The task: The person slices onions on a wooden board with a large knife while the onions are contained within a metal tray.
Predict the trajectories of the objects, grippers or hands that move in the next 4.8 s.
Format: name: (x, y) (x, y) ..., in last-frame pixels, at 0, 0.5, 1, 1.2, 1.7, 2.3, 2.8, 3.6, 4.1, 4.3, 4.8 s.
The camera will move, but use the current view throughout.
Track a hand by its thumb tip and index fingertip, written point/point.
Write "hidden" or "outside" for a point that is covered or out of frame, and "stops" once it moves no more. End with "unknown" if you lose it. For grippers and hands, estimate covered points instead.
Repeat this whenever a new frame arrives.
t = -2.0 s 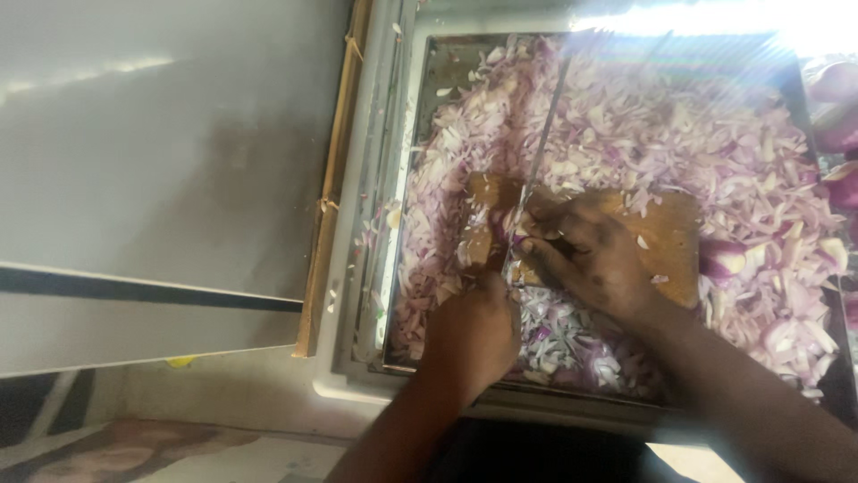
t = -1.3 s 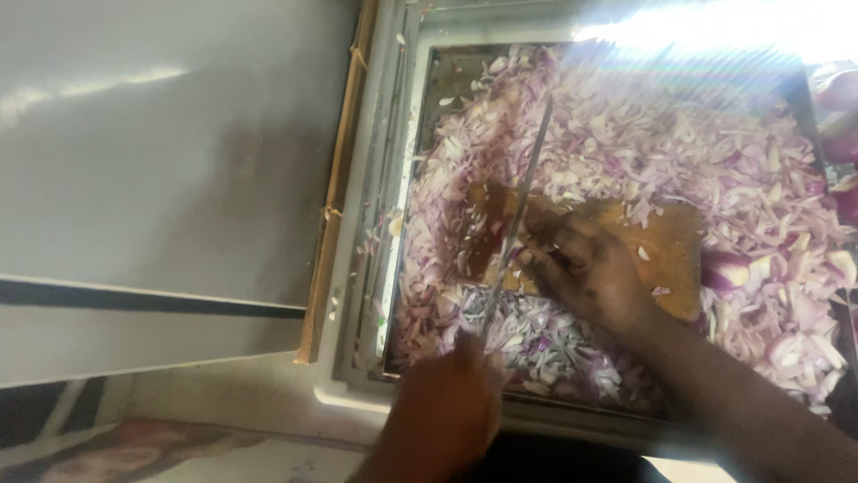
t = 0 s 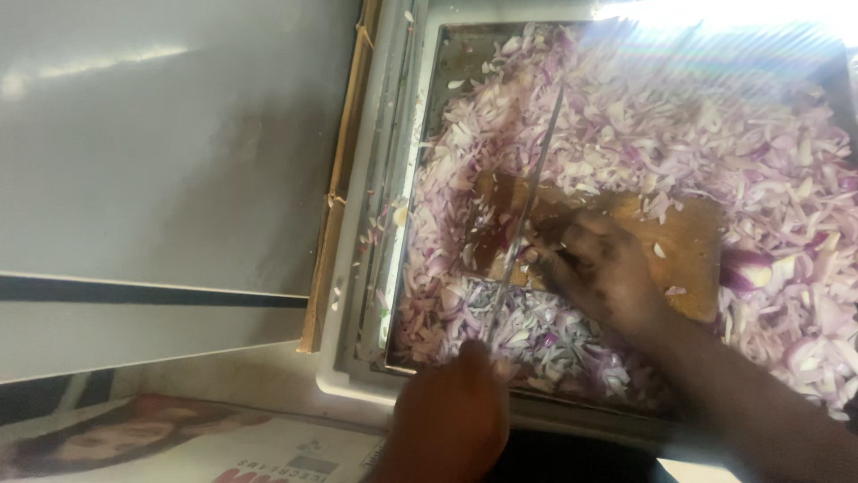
large knife with blue handle: (513, 248) (521, 210) (516, 249) (517, 237) (525, 232) (513, 239) (507, 215) (443, 256) (486, 248) (499, 239) (507, 240)
peeled red onion piece: (517, 240) (521, 242) (525, 242) (518, 234) (519, 232) (521, 234) (511, 227) (496, 229) (521, 245) stops
left hand: (500, 382)/(475, 368) (516, 319)/(494, 324) (509, 357)/(486, 352) (505, 333)/(485, 328) (521, 320)/(501, 316) (506, 334)/(485, 332) (503, 327)/(481, 331) (452, 360)/(433, 336) (478, 358)/(463, 312) (486, 347)/(471, 320) (482, 329)/(471, 321)
right hand: (541, 252)/(539, 238) (531, 256)/(544, 239) (532, 251)/(541, 238) (532, 250)/(542, 236) (536, 248)/(545, 231) (536, 245)/(542, 229) (528, 245)/(533, 223) (518, 248)/(497, 219) (538, 268)/(539, 241) (533, 262)/(537, 246) (533, 259)/(542, 248)

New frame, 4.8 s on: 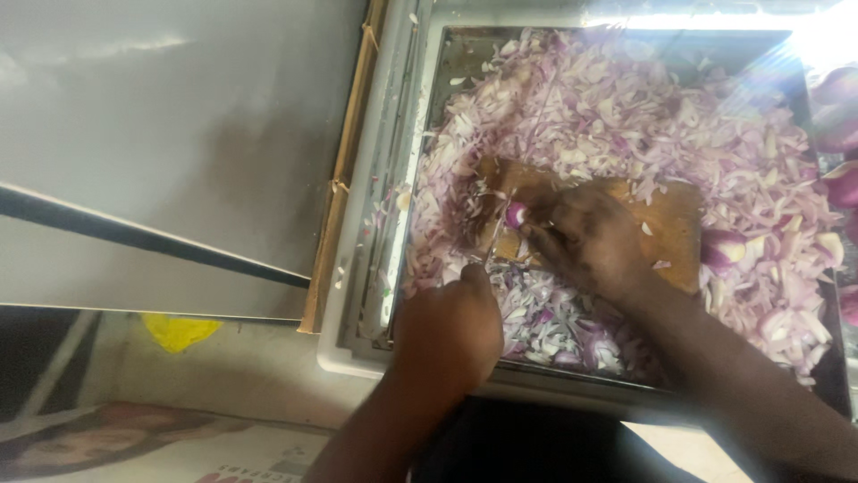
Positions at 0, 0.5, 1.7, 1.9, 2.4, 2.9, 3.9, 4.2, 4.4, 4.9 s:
large knife with blue handle: (504, 215) (507, 214) (516, 209) (514, 208) (515, 205) (517, 204) (521, 223) (529, 205) (535, 200) (533, 191)
peeled red onion piece: (516, 215) (517, 215) (525, 215) (524, 215) (522, 213) (526, 212) (546, 203) (544, 200) (545, 204) (527, 208)
left hand: (480, 300)/(469, 295) (486, 305)/(474, 293) (494, 306)/(481, 293) (493, 302)/(480, 287) (496, 288)/(485, 275) (498, 288)/(484, 275) (496, 302)/(488, 280) (499, 285)/(490, 257) (511, 279)/(500, 256) (512, 261)/(498, 247)
right hand: (529, 232)/(538, 221) (526, 229)/(529, 215) (527, 233)/(532, 220) (526, 232)/(533, 218) (532, 229)/(533, 214) (550, 209)/(560, 204) (546, 218)/(541, 199) (548, 224)/(551, 192) (556, 222)/(554, 198) (556, 218)/(548, 194)

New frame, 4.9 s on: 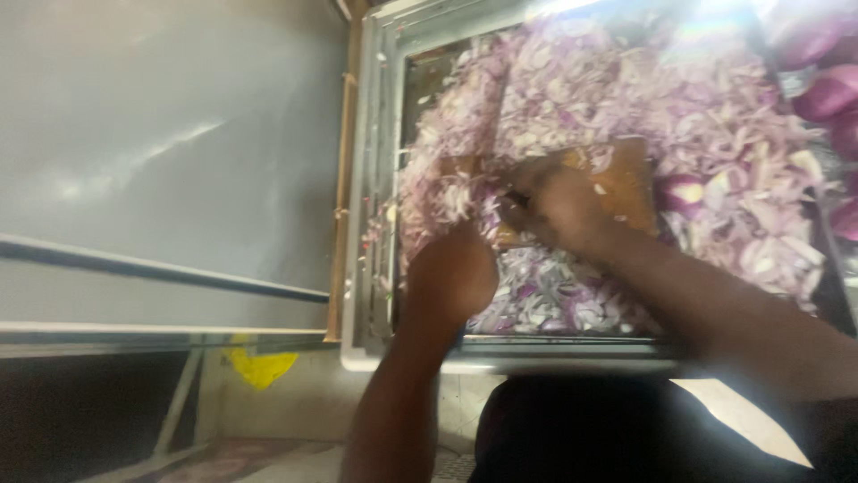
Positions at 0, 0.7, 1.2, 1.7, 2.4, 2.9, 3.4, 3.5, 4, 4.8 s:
large knife with blue handle: (483, 188) (480, 186) (482, 186) (493, 181) (481, 185) (494, 187) (524, 241) (521, 253) (412, 202) (391, 196)
peeled red onion piece: (493, 205) (484, 204) (487, 206) (496, 205) (502, 199) (538, 214) (538, 214) (538, 214) (538, 214) hidden
peeled red onion half: (681, 192) (681, 192) (681, 192) (681, 192) (681, 192) (681, 192) (675, 201) (673, 199) (492, 301) (542, 220)
left hand: (474, 254)/(463, 245) (472, 256)/(462, 243) (475, 252)/(466, 241) (478, 251)/(470, 239) (471, 258)/(461, 249) (479, 263)/(468, 245) (508, 337)/(498, 305) (507, 336)/(498, 302) (435, 285)/(422, 266) (429, 288)/(422, 286)
right hand: (506, 208)/(495, 188) (497, 216)/(492, 195) (494, 216)/(493, 195) (497, 214)/(500, 199) (497, 216)/(495, 199) (543, 208)/(538, 200) (672, 226)/(681, 187) (668, 225)/(673, 186) (491, 319)/(465, 280) (528, 233)/(530, 216)

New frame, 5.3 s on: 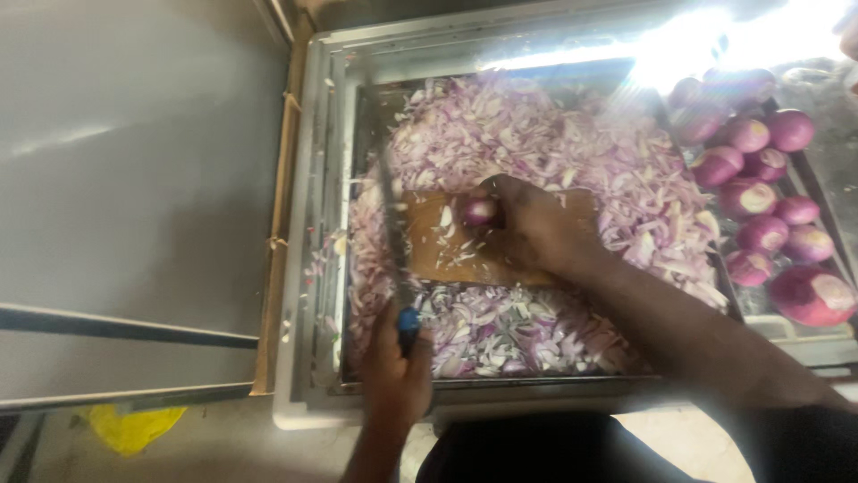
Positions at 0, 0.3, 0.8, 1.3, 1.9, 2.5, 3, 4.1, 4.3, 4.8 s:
large knife with blue handle: (398, 262) (432, 228) (399, 234) (422, 219) (422, 215) (422, 232) (416, 211) (422, 216) (423, 257) (423, 228)
peeled red onion half: (477, 211) (457, 217) (450, 231) (436, 245) (437, 238) (433, 235) (431, 236) (438, 240) (437, 243) (430, 243)
left hand: (425, 332)/(402, 296) (441, 328)/(417, 290) (423, 326)/(396, 294) (430, 326)/(408, 290) (432, 316)/(409, 285) (431, 324)/(415, 311) (432, 300)/(416, 287) (440, 313)/(421, 301) (440, 357)/(419, 346) (439, 309)/(420, 294)
right hand: (471, 234)/(470, 206) (459, 235)/(446, 198) (456, 242)/(446, 217) (447, 257)/(444, 239) (448, 251)/(441, 224) (446, 248)/(442, 225) (449, 246)/(447, 228) (450, 248)/(449, 232) (451, 248)/(447, 233) (445, 257)/(443, 237)

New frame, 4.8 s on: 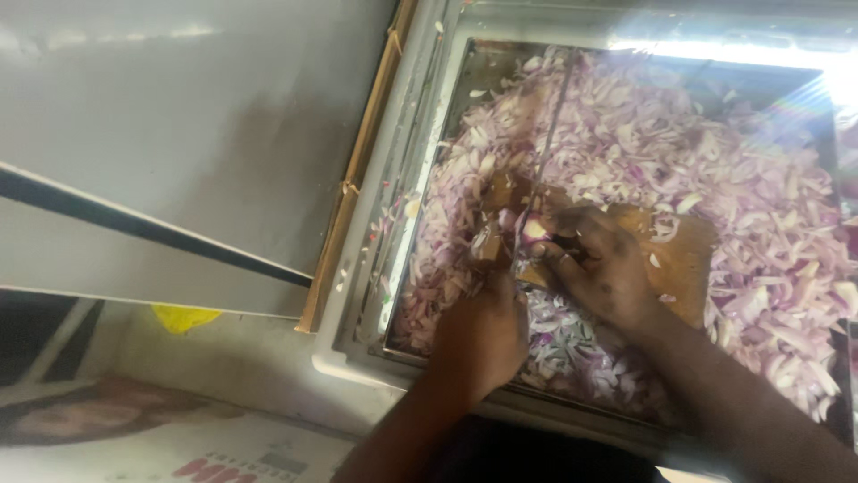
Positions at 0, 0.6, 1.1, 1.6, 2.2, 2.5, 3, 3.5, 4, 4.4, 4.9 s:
large knife with blue handle: (528, 212) (527, 229) (533, 223) (535, 204) (532, 226) (536, 197) (545, 195) (528, 235) (539, 193) (538, 210) (535, 215)
left hand: (522, 304)/(505, 281) (514, 345)/(496, 325) (514, 332)/(498, 317) (526, 312)/(509, 298) (521, 331)/(506, 319) (519, 320)/(498, 312) (529, 309)/(509, 308) (524, 324)/(504, 317) (528, 313)/(506, 312) (529, 322)/(509, 322) (522, 312)/(502, 309)

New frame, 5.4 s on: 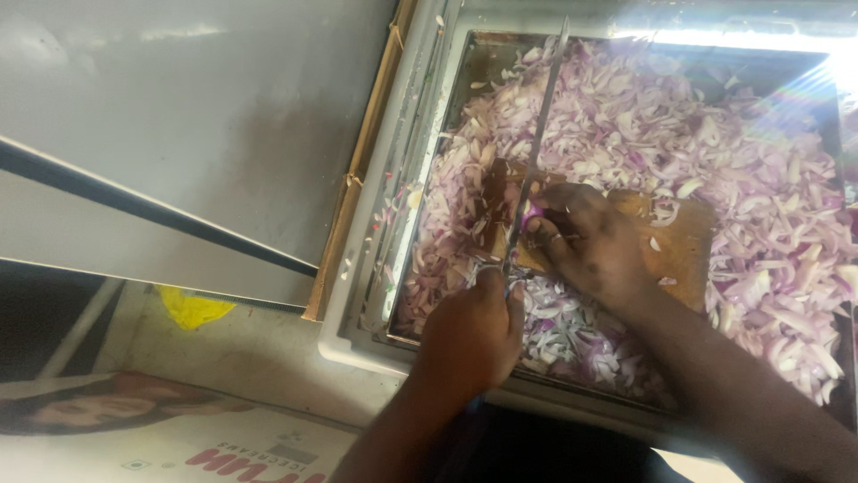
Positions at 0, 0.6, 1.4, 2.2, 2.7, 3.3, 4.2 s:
large knife with blue handle: (526, 190) (525, 210) (530, 189) (529, 212) (528, 196) (520, 212) (529, 210)
peeled red onion half: (530, 213) (521, 209) (529, 206) (521, 200) (523, 200) (514, 200) (514, 199)
left hand: (518, 298)/(497, 294) (519, 294)/(499, 291) (519, 284)/(497, 285) (520, 290)/(501, 287) (518, 288)/(496, 291) (514, 312)/(492, 312) (516, 308)/(497, 292)

